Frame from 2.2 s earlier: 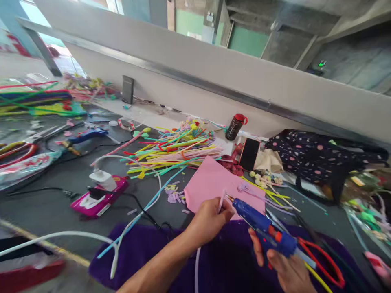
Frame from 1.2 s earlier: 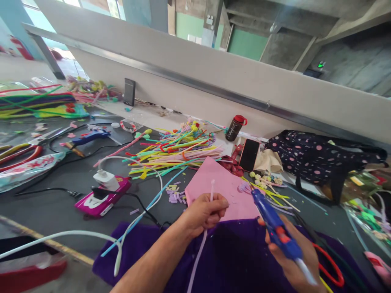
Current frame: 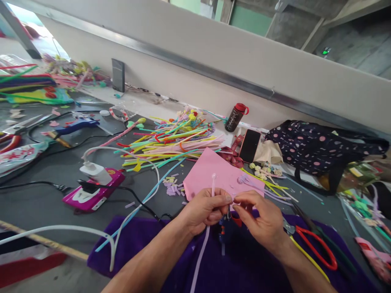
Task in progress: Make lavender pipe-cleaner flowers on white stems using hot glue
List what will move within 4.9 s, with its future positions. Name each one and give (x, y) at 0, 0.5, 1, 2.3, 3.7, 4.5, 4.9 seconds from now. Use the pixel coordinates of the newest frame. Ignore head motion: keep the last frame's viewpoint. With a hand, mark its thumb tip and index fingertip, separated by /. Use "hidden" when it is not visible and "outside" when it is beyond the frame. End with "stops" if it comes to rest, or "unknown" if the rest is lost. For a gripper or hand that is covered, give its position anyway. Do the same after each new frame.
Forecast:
long pale lavender pipe-cleaner stem: (206, 234) (207, 234) (197, 241) (199, 241) (194, 251) (190, 256) (190, 252)
small lavender pipe-cleaner petal: (233, 204) (232, 202) (238, 192) (236, 201) (225, 189) (228, 193) (233, 196)
left hand: (231, 199)/(227, 206) (233, 199)/(227, 208) (233, 202)/(236, 219) (235, 218)/(237, 237) (229, 193)/(228, 212) (227, 200)/(229, 215) (233, 206)/(237, 224)
right hand: (236, 206)/(234, 201) (239, 206)/(234, 204) (247, 193)/(245, 195) (243, 198)/(239, 202) (234, 196)/(234, 200) (233, 197)/(231, 189) (237, 200)/(232, 190)

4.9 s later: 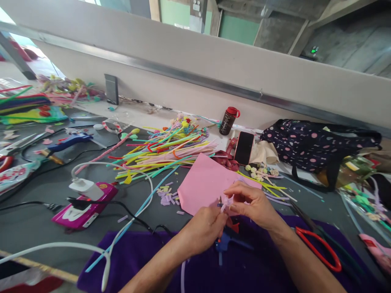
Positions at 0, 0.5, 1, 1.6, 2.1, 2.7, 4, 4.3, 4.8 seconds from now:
long pale lavender pipe-cleaner stem: (183, 265) (183, 266) (183, 266) (190, 253) (212, 240) (212, 243) (212, 244) (210, 243) (212, 246)
small lavender pipe-cleaner petal: (227, 202) (226, 205) (226, 205) (209, 187) (221, 187) (220, 191) (224, 197) (226, 198) (233, 206)
left hand: (227, 213)/(232, 231) (228, 212)/(232, 231) (227, 213)/(229, 237) (215, 195)/(225, 191) (224, 202)/(227, 198) (225, 201)/(221, 212) (227, 203)/(224, 212) (227, 207)/(227, 216) (231, 217)/(231, 228)
right hand: (229, 207)/(224, 197) (228, 208)/(224, 200) (228, 208)/(224, 201) (216, 213)/(214, 217) (214, 215)/(215, 226) (236, 196)/(229, 192) (232, 199)/(224, 194) (236, 197)/(229, 185) (235, 212)/(228, 201)

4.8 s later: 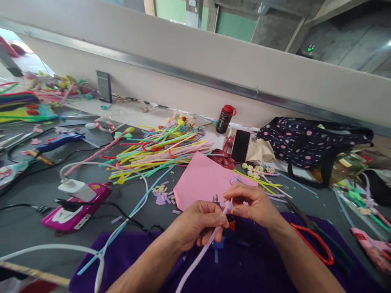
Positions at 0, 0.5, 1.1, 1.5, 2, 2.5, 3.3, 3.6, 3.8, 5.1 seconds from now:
long pale lavender pipe-cleaner stem: (206, 246) (206, 246) (207, 242) (206, 239) (208, 240) (196, 237) (188, 238) (188, 240) (189, 239) (198, 241)
small lavender pipe-cleaner petal: (229, 205) (228, 205) (224, 199) (218, 195) (221, 197) (213, 186) (215, 184) (215, 185) (215, 186) hidden
small lavender pipe-cleaner petal: hidden hidden hidden hidden hidden hidden hidden hidden (230, 195) (223, 201)
left hand: (226, 216)/(226, 226) (226, 216)/(227, 226) (224, 210)/(225, 220) (222, 203)/(219, 213) (225, 205)/(221, 216) (216, 195)/(214, 205) (216, 193)/(215, 201) (217, 193)/(216, 201) (216, 193)/(215, 201) (219, 198)/(216, 205)
right hand: (230, 211)/(224, 200) (229, 212)/(223, 201) (239, 194)/(229, 187) (224, 197)/(221, 197) (226, 197)/(222, 198) (248, 183)/(243, 181) (227, 191)/(225, 192) (229, 188)/(227, 190) (232, 186)/(230, 189) (225, 196)/(226, 200)

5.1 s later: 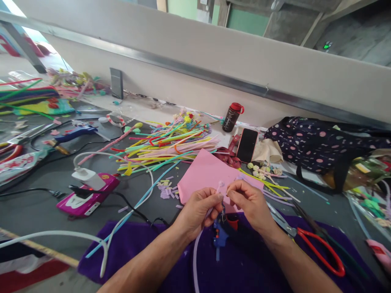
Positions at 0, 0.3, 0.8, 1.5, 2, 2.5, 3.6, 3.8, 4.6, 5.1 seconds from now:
long pale lavender pipe-cleaner stem: (199, 236) (199, 233) (196, 231) (195, 238) (196, 235) (203, 235) (200, 235) (200, 235) (211, 235) (215, 233)
small lavender pipe-cleaner petal: (227, 199) (237, 182) (227, 203) (226, 202) (224, 202) (226, 200) (225, 199) (223, 199) (216, 206) (211, 211)
left hand: (223, 195)/(220, 202) (220, 192)/(216, 200) (219, 189)/(216, 199) (224, 196)/(220, 203) (224, 195)/(218, 201) (225, 199)/(220, 206) (224, 198)/(220, 206) (223, 196)/(218, 204) (225, 195)/(232, 200) (217, 187)/(219, 193)
right hand: (229, 193)/(229, 198) (240, 182)/(239, 188) (226, 200)/(231, 209) (228, 197)/(229, 202) (227, 197)/(229, 203) (228, 199)/(228, 204) (226, 198)/(227, 206) (224, 198)/(225, 200) (210, 220)/(213, 227) (215, 216)/(218, 222)

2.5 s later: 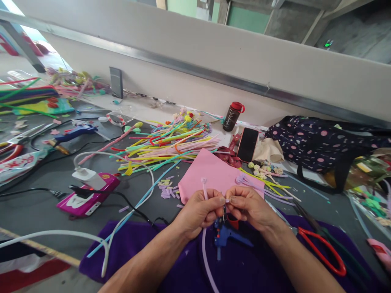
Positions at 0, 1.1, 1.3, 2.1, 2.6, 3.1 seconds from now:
long pale lavender pipe-cleaner stem: (204, 234) (202, 235) (202, 235) (213, 235) (217, 233) (216, 236)
small lavender pipe-cleaner petal: (227, 199) (226, 199) (225, 199) (217, 206) (212, 211) (227, 206)
left hand: (226, 198)/(221, 206) (225, 197)/(221, 205) (224, 196)/(219, 204) (226, 195)/(233, 200) (218, 187)/(220, 193) (223, 193)/(223, 207)
right hand: (229, 199)/(229, 204) (227, 198)/(228, 205) (225, 198)/(226, 200) (211, 220)/(214, 226) (216, 216)/(219, 222) (228, 200)/(228, 206)

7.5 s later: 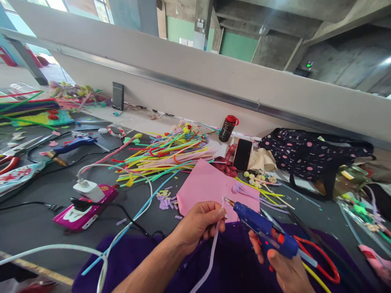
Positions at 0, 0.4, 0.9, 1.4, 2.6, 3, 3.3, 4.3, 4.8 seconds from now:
blue hot glue gun: (264, 230) (265, 230) (238, 253) (228, 266) stops
long pale lavender pipe-cleaner stem: (214, 242) (214, 242) (203, 241) (211, 253) (210, 246) (208, 248) (208, 248) (205, 245) (196, 239)
small lavender pipe-cleaner petal: (225, 215) (225, 215) hidden hidden (236, 210) (234, 212) (233, 213) (229, 211) (230, 210)
left hand: (226, 209)/(221, 221) (225, 209)/(221, 221) (212, 195)/(210, 202) (224, 208)/(222, 220) (228, 219)/(230, 234) (226, 219)/(228, 234) (227, 218)/(228, 233) (223, 215)/(225, 229) (221, 215)/(219, 224)
right hand: (267, 249)/(253, 240) (269, 247)/(252, 243) (243, 271)/(240, 245) (246, 245)/(239, 234) (242, 206)/(241, 209) (240, 210)/(239, 214) (239, 210)/(237, 214) (247, 200)/(237, 197) (238, 212)/(232, 201)

